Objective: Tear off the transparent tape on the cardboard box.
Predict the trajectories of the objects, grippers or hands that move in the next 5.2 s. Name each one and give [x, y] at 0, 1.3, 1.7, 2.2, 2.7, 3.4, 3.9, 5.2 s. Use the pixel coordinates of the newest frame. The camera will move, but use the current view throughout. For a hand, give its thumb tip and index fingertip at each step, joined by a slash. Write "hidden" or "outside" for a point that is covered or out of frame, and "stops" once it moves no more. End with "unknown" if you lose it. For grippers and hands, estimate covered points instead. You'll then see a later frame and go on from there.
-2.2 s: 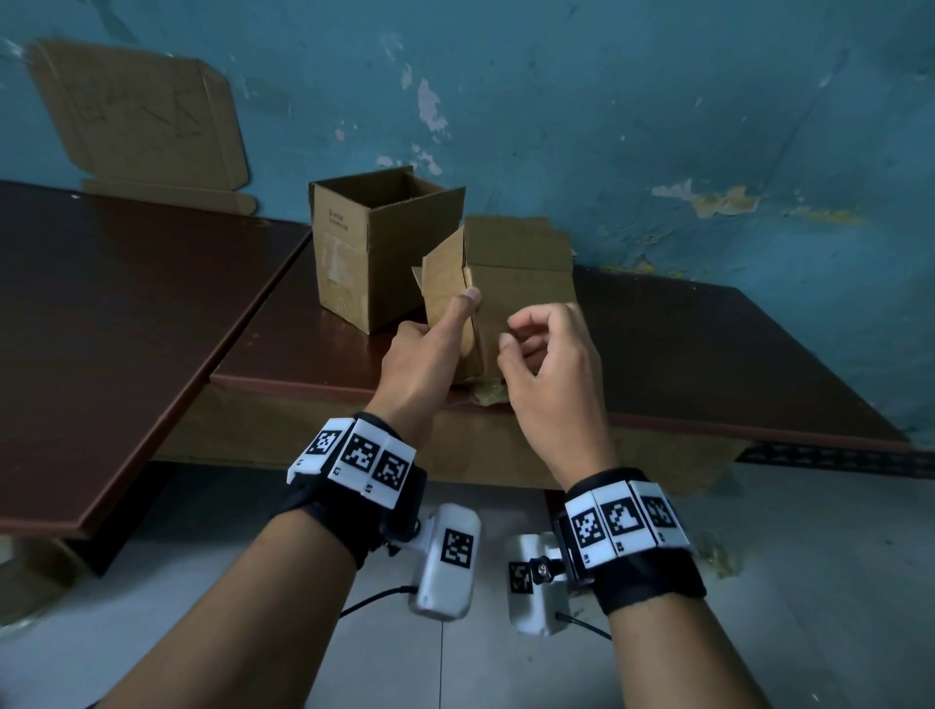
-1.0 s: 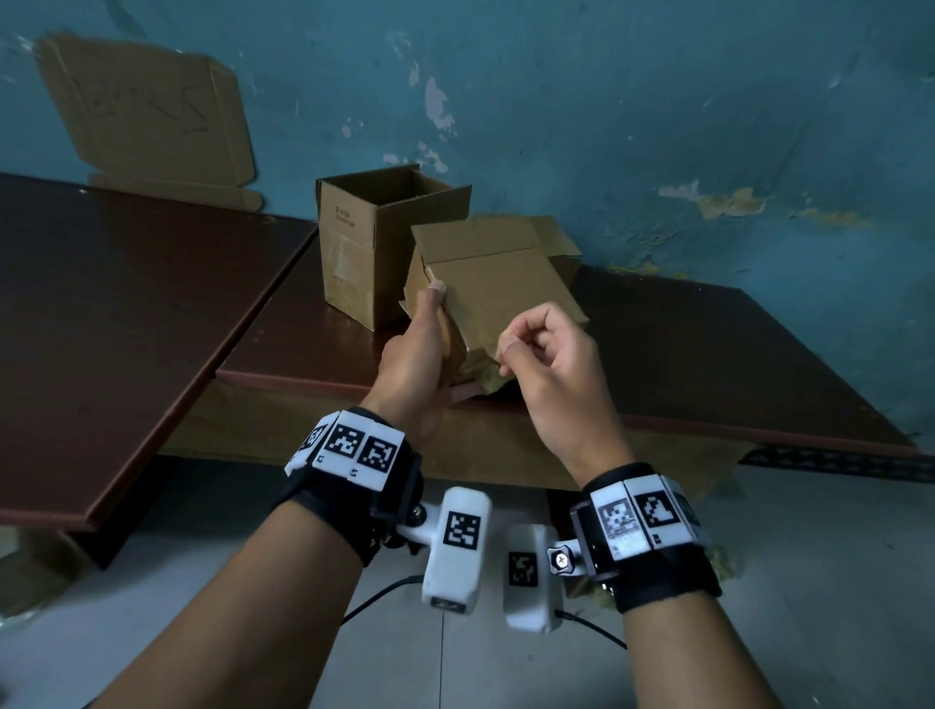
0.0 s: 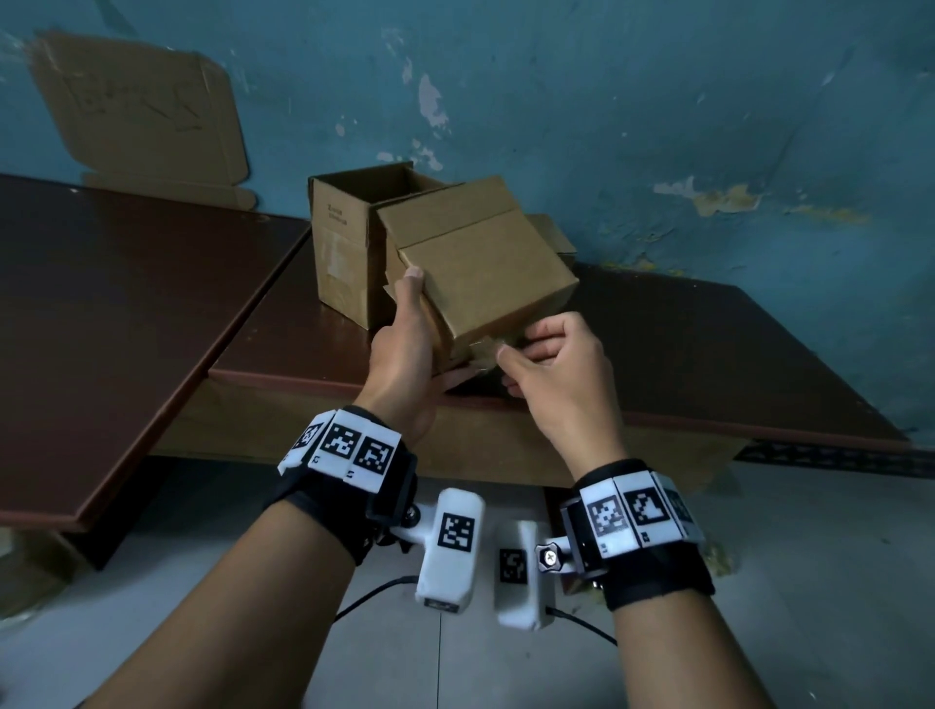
small brown cardboard box: [475, 263] [493, 257] [491, 252] [492, 247] [493, 240] [494, 249] [490, 257] [492, 270]
left hand: [416, 268]/[432, 307] [469, 277]/[486, 284] [455, 280]/[488, 321] [456, 274]/[482, 323] [449, 280]/[505, 324] [465, 269]/[483, 301] [463, 268]/[457, 313] [480, 285]/[432, 312]
right hand: [494, 344]/[527, 332] [489, 331]/[500, 314] [491, 330]/[502, 309] [493, 329]/[500, 324] [488, 328]/[502, 305] [492, 334]/[499, 311] [491, 337]/[498, 325] [496, 339]/[506, 335]

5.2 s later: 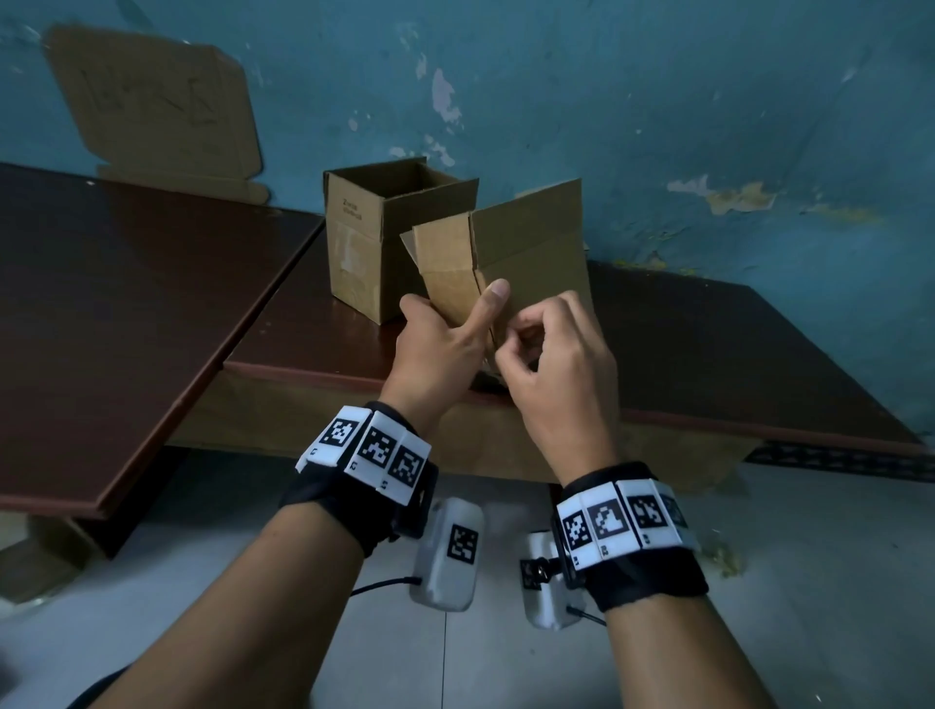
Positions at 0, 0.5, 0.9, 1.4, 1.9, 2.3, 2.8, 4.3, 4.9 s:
small brown cardboard box: [507, 266] [497, 262] [489, 258] [491, 255] [457, 243] [447, 219] [483, 229] [505, 243] [498, 249]
crumpled transparent tape: hidden hidden hidden hidden [507, 322] [522, 301] [522, 327] hidden hidden
left hand: [494, 281]/[446, 308] [489, 258]/[448, 318] [481, 257]/[442, 318] [482, 253]/[451, 320] [430, 238]/[446, 294] [413, 237]/[446, 279] [445, 230]/[447, 276] [472, 267]/[485, 293] [480, 264]/[446, 304]
right hand: [510, 335]/[520, 332] [513, 336]/[517, 331] [504, 325]/[512, 293] [513, 321]/[510, 322] [527, 312]/[528, 311] [562, 304]/[565, 302] [553, 315]/[598, 281] [502, 323]/[506, 320] [509, 325]/[508, 322]

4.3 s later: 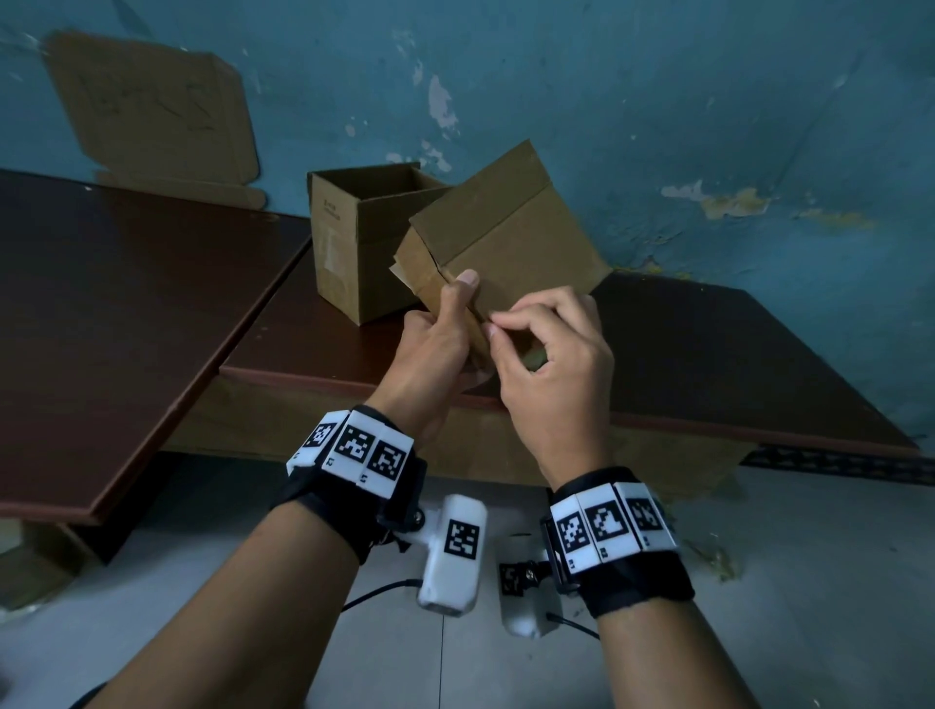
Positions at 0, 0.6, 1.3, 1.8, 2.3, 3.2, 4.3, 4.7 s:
small brown cardboard box: [500, 249] [493, 254] [511, 273] [484, 263] [474, 249] [477, 235] [537, 283] [525, 266]
crumpled transparent tape: hidden hidden hidden hidden [495, 341] [518, 315] [508, 331] [485, 334]
left hand: [468, 272]/[480, 298] [475, 269]/[442, 309] [502, 275]/[450, 313] [457, 252]/[429, 318] [441, 238]/[430, 314] [427, 237]/[446, 276] [507, 290]/[480, 286] [490, 290]/[467, 257]
right hand: [497, 328]/[501, 325] [504, 330]/[503, 327] [502, 340]/[513, 334] [490, 339]/[515, 303] [517, 316]/[524, 319] [549, 303]/[559, 290] [501, 339]/[509, 321] [495, 336]/[498, 321]

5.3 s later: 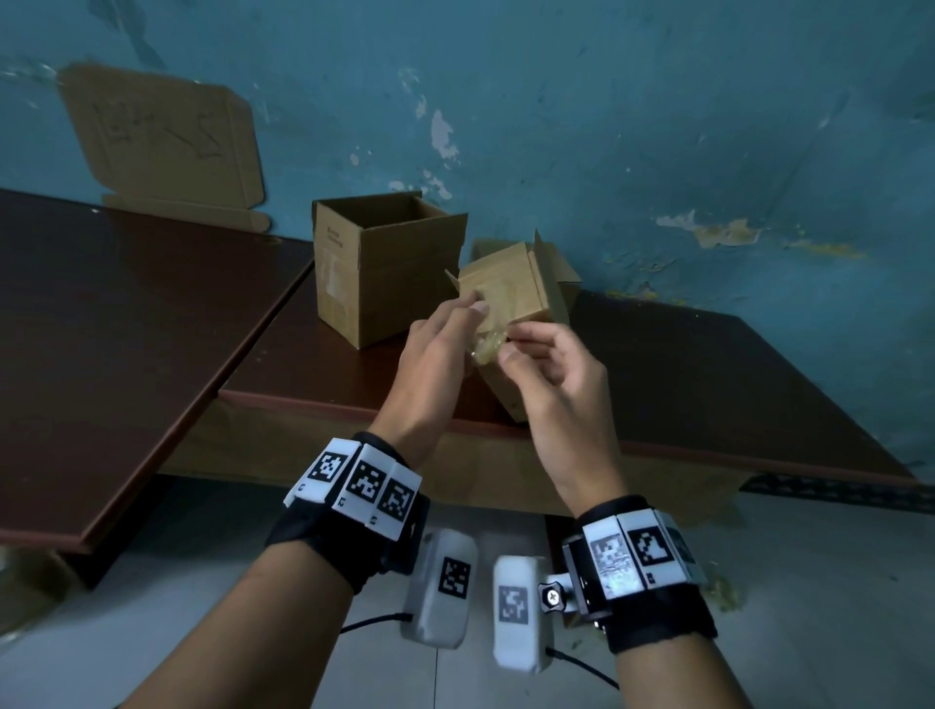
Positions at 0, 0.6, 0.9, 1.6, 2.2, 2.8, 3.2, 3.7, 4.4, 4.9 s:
small brown cardboard box: [514, 304] [507, 324] [507, 325] [525, 318] [479, 322] [488, 346] stops
crumpled transparent tape: [489, 346] [541, 341] [546, 335] [588, 354] [555, 364] [549, 366] [545, 366] [541, 367] [541, 368] hidden
left hand: [487, 300]/[485, 282] [487, 356]/[495, 286] [504, 346]/[499, 289] [494, 355]/[538, 306] [501, 358]/[487, 303] [501, 382]/[498, 338] [505, 381]/[493, 341] [503, 379]/[487, 346] [504, 379]/[487, 349] [506, 392]/[491, 365]
right hand: [509, 343]/[509, 330] [562, 348]/[569, 326] [580, 343]/[559, 309] [551, 338]/[599, 331] [511, 355]/[551, 339] [549, 377]/[558, 372] [547, 387]/[553, 388] [545, 370]/[554, 368] [538, 367]/[541, 355] [546, 361]/[541, 368]

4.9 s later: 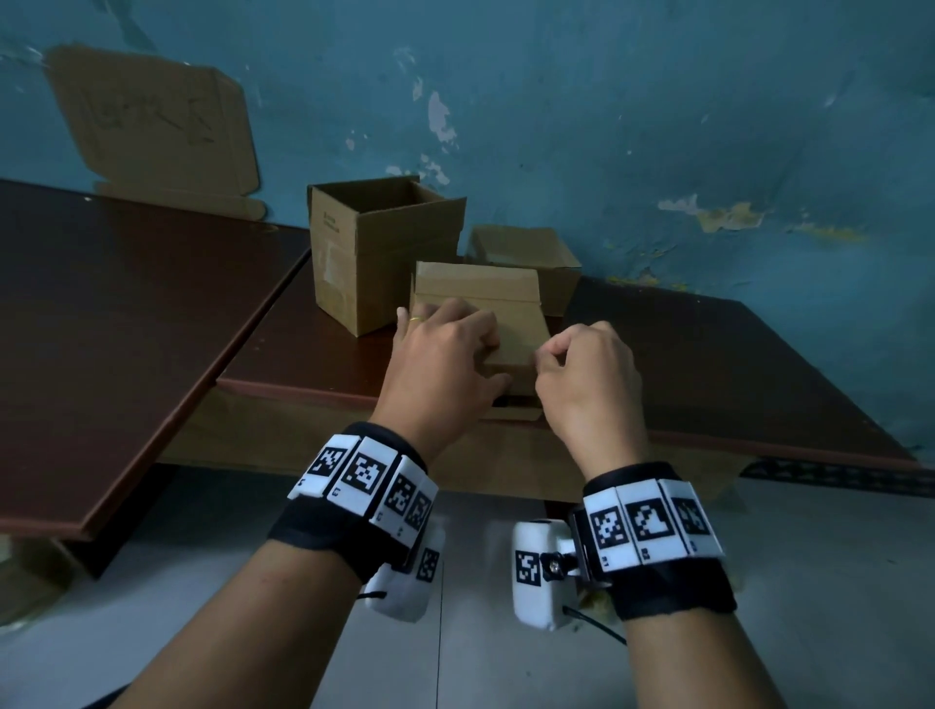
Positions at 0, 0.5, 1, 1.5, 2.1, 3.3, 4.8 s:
crumpled transparent tape: hidden hidden hidden hidden hidden [539, 412] [533, 376]
left hand: [507, 378]/[491, 350] [511, 378]/[492, 352] [510, 377]/[493, 347] [515, 385]/[495, 354] [513, 383]/[496, 350] [503, 354]/[480, 340] [526, 356]/[491, 329]
right hand: [547, 346]/[541, 353] [535, 353]/[567, 331] [538, 348]/[540, 348] [534, 357]/[576, 331] [552, 338]/[557, 350] [528, 380]/[532, 358] [521, 374]/[526, 356]

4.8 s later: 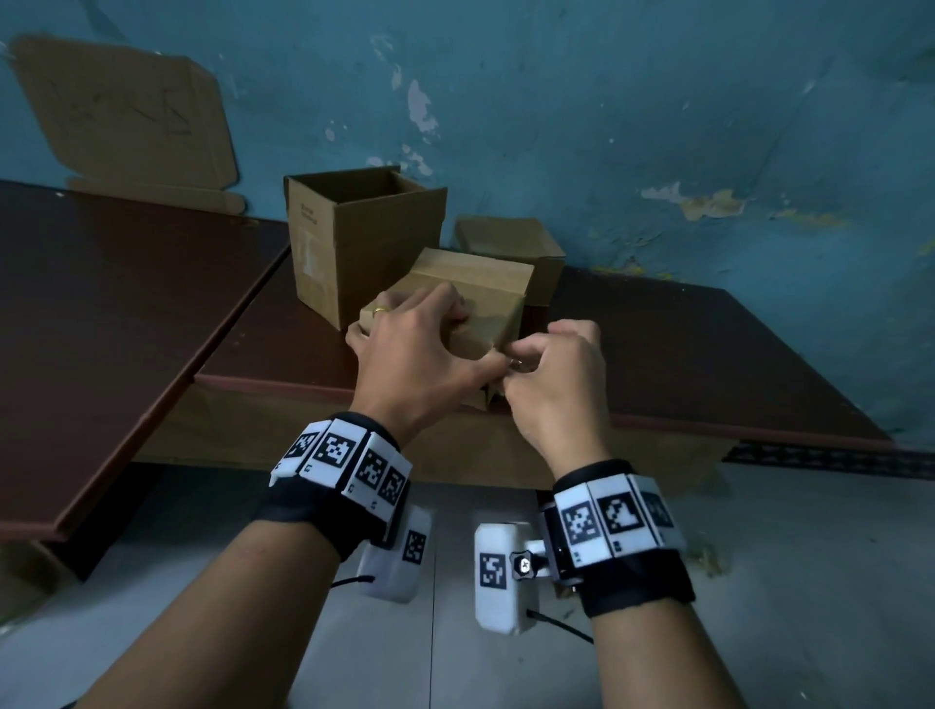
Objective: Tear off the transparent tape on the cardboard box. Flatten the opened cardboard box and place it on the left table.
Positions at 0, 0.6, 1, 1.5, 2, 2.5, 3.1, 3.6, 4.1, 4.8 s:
small brown cardboard box: [462, 316] [463, 315] [470, 316] [468, 319] [481, 326] [478, 308] [461, 294] [472, 283] [496, 281] [487, 311]
crumpled transparent tape: [514, 365] [514, 371] [521, 349] [510, 339] [606, 324] [571, 367] [580, 371] [591, 376] hidden hidden
left hand: [505, 345]/[471, 319] [505, 342]/[470, 312] [500, 334]/[470, 308] [485, 327]/[459, 305] [488, 323]/[464, 307] [449, 287]/[429, 288] [419, 259]/[411, 280] [450, 255]/[431, 278] [475, 291]/[464, 306] [416, 257]/[398, 331]
right hand: [502, 364]/[508, 346] [506, 354]/[518, 341] [523, 314]/[529, 340] [496, 356]/[520, 339] [589, 320]/[620, 326] [572, 385]/[581, 385] [539, 339]/[560, 321] [457, 337]/[511, 290] [460, 334]/[542, 283] [556, 310]/[548, 347]

